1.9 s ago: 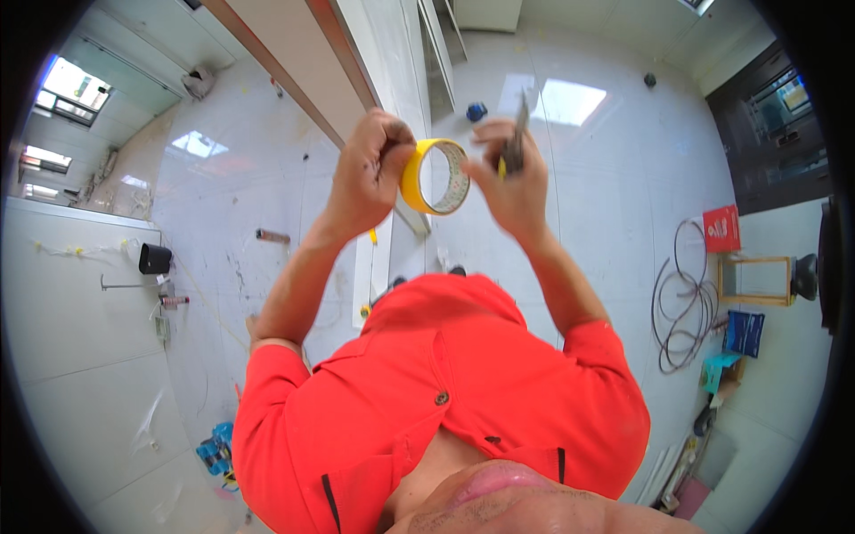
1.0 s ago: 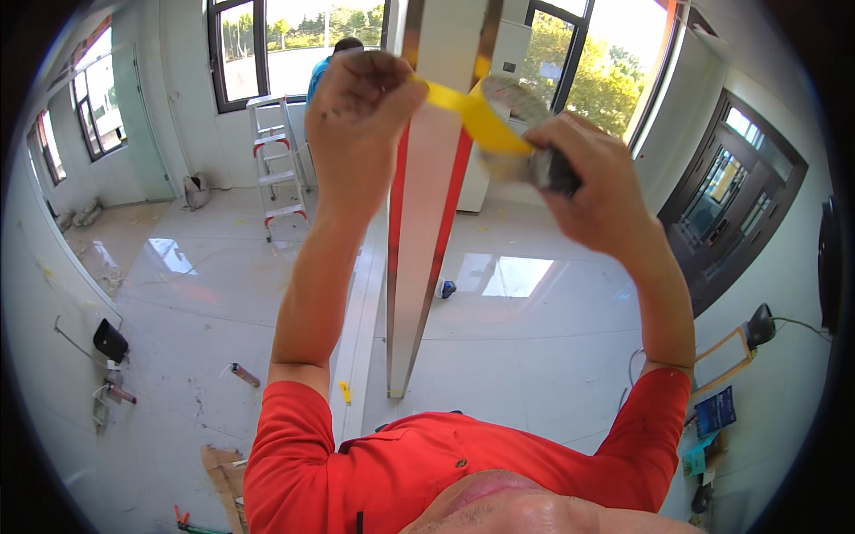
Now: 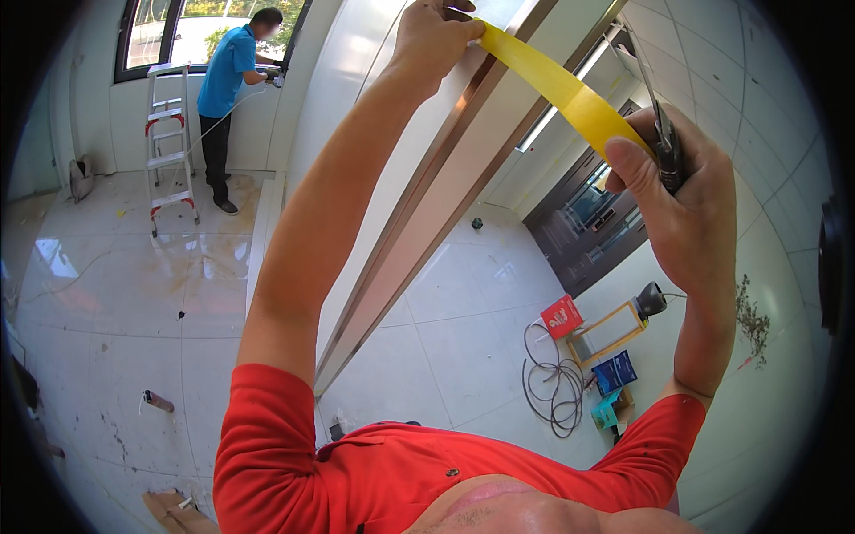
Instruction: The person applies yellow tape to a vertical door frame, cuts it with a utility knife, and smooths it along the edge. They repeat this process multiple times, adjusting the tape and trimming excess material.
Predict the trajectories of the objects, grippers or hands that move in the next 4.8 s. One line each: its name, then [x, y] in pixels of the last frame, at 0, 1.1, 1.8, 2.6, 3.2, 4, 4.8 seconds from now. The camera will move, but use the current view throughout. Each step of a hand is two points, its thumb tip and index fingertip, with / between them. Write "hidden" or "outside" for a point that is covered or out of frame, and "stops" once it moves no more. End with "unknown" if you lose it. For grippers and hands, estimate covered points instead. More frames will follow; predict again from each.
yellow tape roll: [615, 136] [624, 146] [604, 130] [592, 120] [586, 120] [588, 133] [638, 151]
black utility knife: [663, 133] [670, 155] [624, 129] [602, 114] [595, 114] [595, 125] [657, 135]
strip of yellow tape: [537, 69] [546, 75] [562, 87] [559, 87] [557, 87] [560, 96] [586, 92]
left hand: [478, 28]/[469, 16] [501, 68]/[477, 23] [542, 111]/[538, 44] [524, 93]/[527, 44] [519, 93]/[532, 46] [527, 93]/[534, 46] [542, 95]/[525, 41]
right hand: [605, 147]/[620, 146] [622, 166]/[631, 162] [608, 139]/[601, 140] [595, 128]/[584, 127] [588, 127]/[580, 128] [590, 139]/[585, 137] [650, 159]/[634, 140]

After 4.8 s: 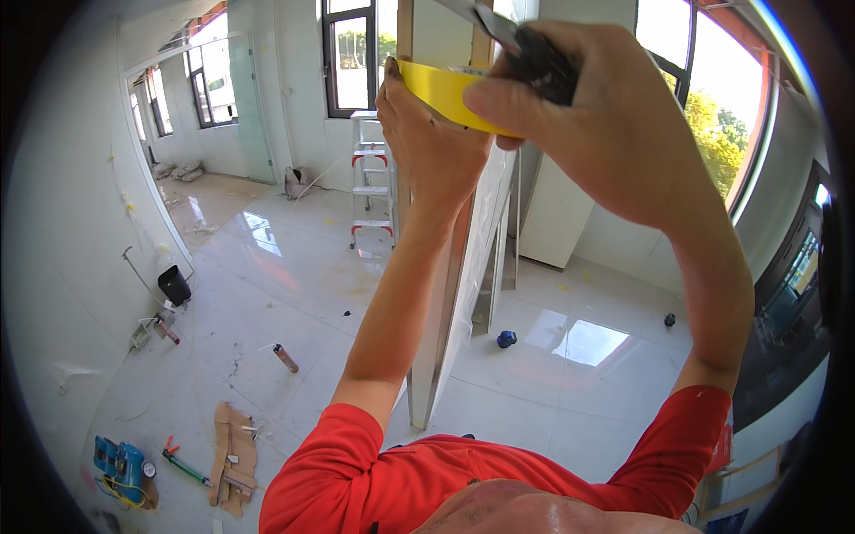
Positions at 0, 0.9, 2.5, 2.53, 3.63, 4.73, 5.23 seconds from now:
yellow tape roll: [468, 99] [269, 99] [545, 147] [551, 144] [522, 115] [595, 155] [582, 275]
black utility knife: [524, 51] hidden [581, 126] [587, 127] [533, 92] [595, 187] [587, 296]
strip of yellow tape: [414, 75] [316, 99] [449, 121] [451, 118] [455, 115] [467, 96] hidden
left hand: [487, 101]/[395, 63] [344, 90]/[358, 91] [485, 149]/[388, 101] [484, 149]/[387, 100] [479, 137]/[390, 96] [479, 102]/[401, 74] unknown
right hand: [470, 98]/[509, 87] [264, 90]/[278, 82] [529, 152]/[568, 166] [534, 151]/[571, 164] [519, 112]/[531, 121] [579, 168]/[581, 172] [599, 231]/[596, 235]

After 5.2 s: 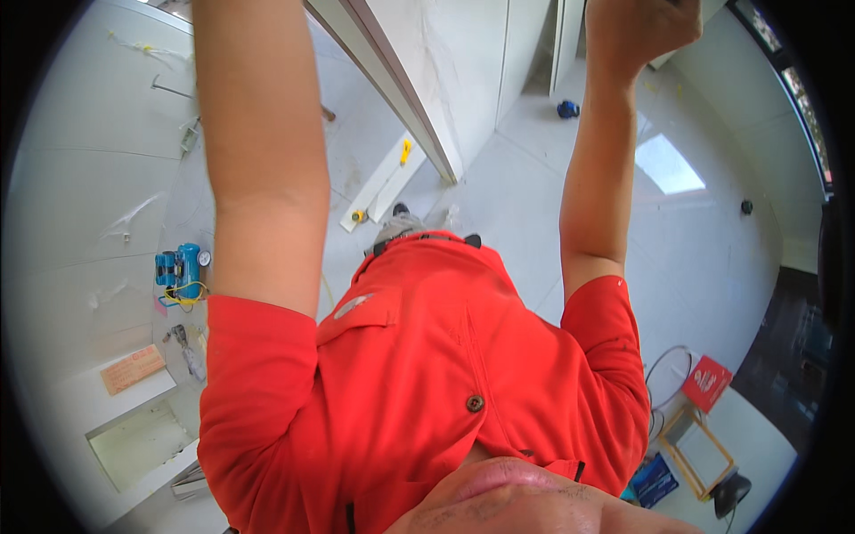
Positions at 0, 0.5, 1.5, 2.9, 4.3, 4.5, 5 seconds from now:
yellow tape roll: [609, 16] [595, 124] [451, 106] [418, 407] [233, 195] [244, 185] [256, 178]
black utility knife: [615, 55] [601, 153] [455, 115] [374, 321] [336, 14] [227, 12] [255, 44]
right hand: outside [605, 130]/[600, 132] [433, 109]/[442, 111] [359, 330]/[364, 330] [308, 8]/[319, 23] [216, 9]/[231, 19] [244, 45]/[257, 55]

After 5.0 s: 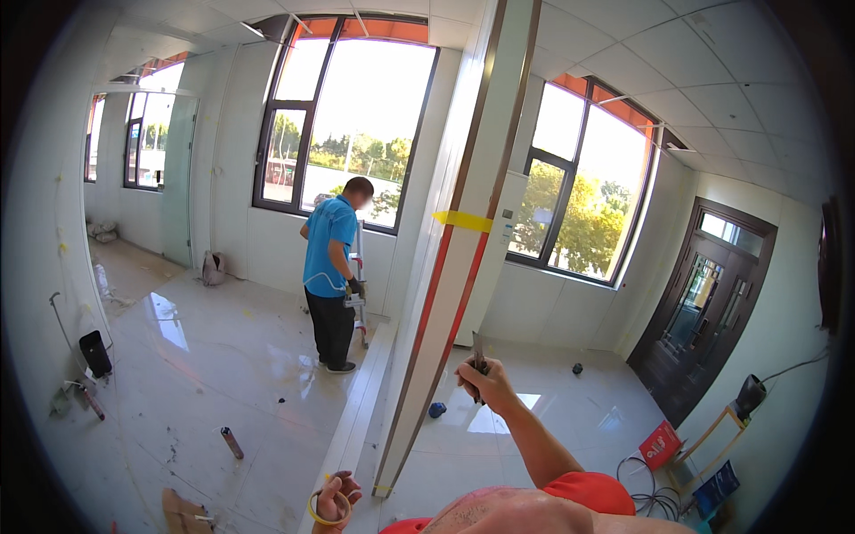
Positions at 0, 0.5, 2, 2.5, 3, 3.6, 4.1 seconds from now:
yellow tape roll: [329, 507] [320, 527] outside outside outside outside outside
black utility knife: [478, 367] [442, 448] [354, 513] [306, 529] outside [366, 488] [377, 492]
left hand: [334, 477]/[347, 471] [326, 500]/[339, 494] outside outside outside outside outside
right hand: [462, 367]/[462, 376] [427, 441]/[426, 449] [337, 516]/[341, 522] [290, 533]/outside outside [352, 492]/[356, 496] [365, 493]/[368, 496]

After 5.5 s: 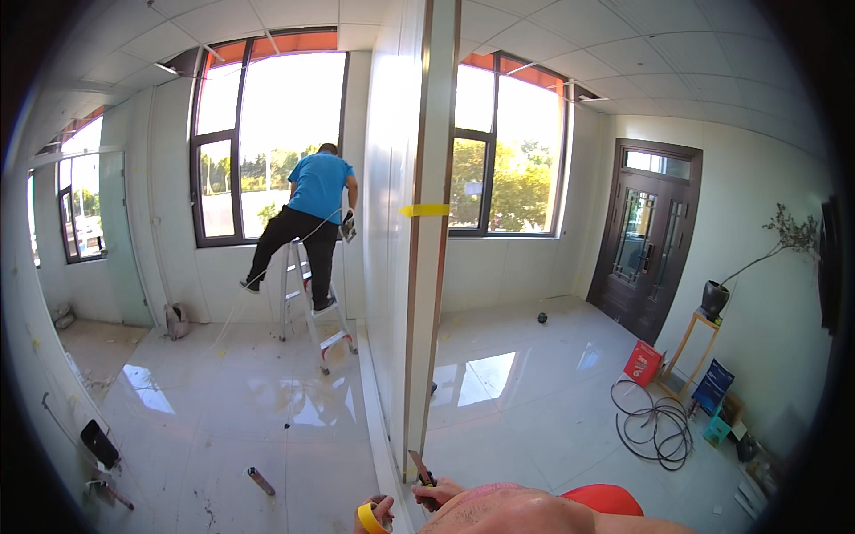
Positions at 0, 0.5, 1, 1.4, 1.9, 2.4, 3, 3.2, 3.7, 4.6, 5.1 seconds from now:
yellow tape roll: [373, 517] [404, 523] outside outside [439, 460] [459, 378] [326, 455] [325, 479] outside outside outside
black utility knife: [425, 479] [443, 501] [443, 528] [441, 533] [464, 438] [474, 359] [491, 426] [484, 449] [480, 456] [448, 447] [443, 482]
left hand: [387, 500]/[391, 498] [418, 504]/[419, 501] [429, 528]/[433, 528] [429, 533]/[439, 533] [446, 434]/[455, 434] [470, 353]/[473, 356] [337, 444]/[338, 447] [339, 469]/[338, 474] outside outside outside
right hand: [412, 489]/[419, 498] [429, 510]/[434, 517] outside [439, 533]/outside [468, 443]/[460, 443] [481, 362]/[470, 370] [493, 422]/[486, 428] [488, 444]/[482, 450] [479, 452]/[479, 461] [448, 444]/[452, 452] [441, 480]/[450, 486]

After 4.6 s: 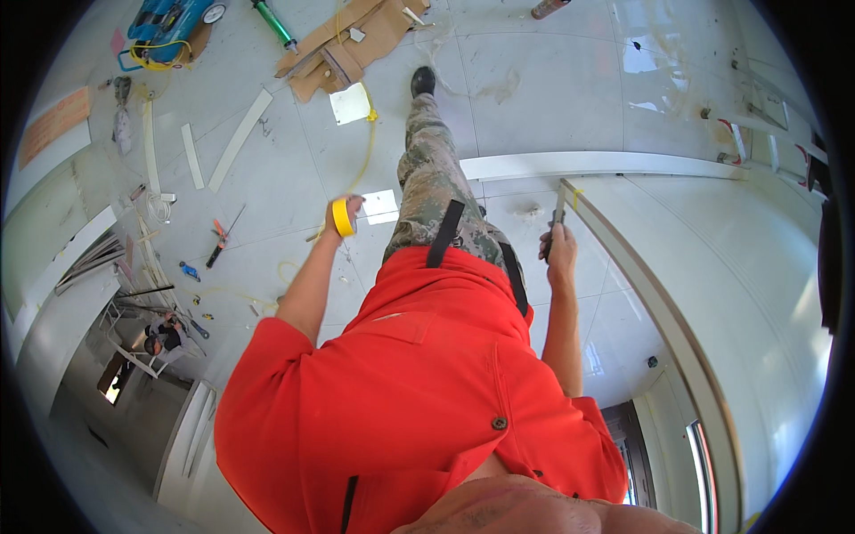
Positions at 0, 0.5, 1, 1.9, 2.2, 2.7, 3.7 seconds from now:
yellow tape roll: [343, 216] [402, 77] [411, 54] [509, 58] [573, 83] [689, 118] [660, 350]
black utility knife: [554, 224] [508, 207] [497, 168] [543, 103] [590, 164] [711, 236] [601, 416]
tapered cream foam stick: [414, 16] [414, 16] [443, 18] [583, 53] [665, 120] [750, 215] [655, 421]
left hand: [362, 199]/[363, 202] [400, 66]/[403, 63] [409, 48]/[412, 44] [531, 64]/[544, 73] [594, 100]/[606, 111] [704, 156]/[700, 180] [653, 381]/[644, 377]
right hand: [557, 225]/[547, 227] [510, 205]/[500, 214] [500, 165]/[489, 172] [545, 112]/[528, 115] [593, 180]/[570, 169] [667, 257]/[722, 251] [576, 435]/[599, 410]

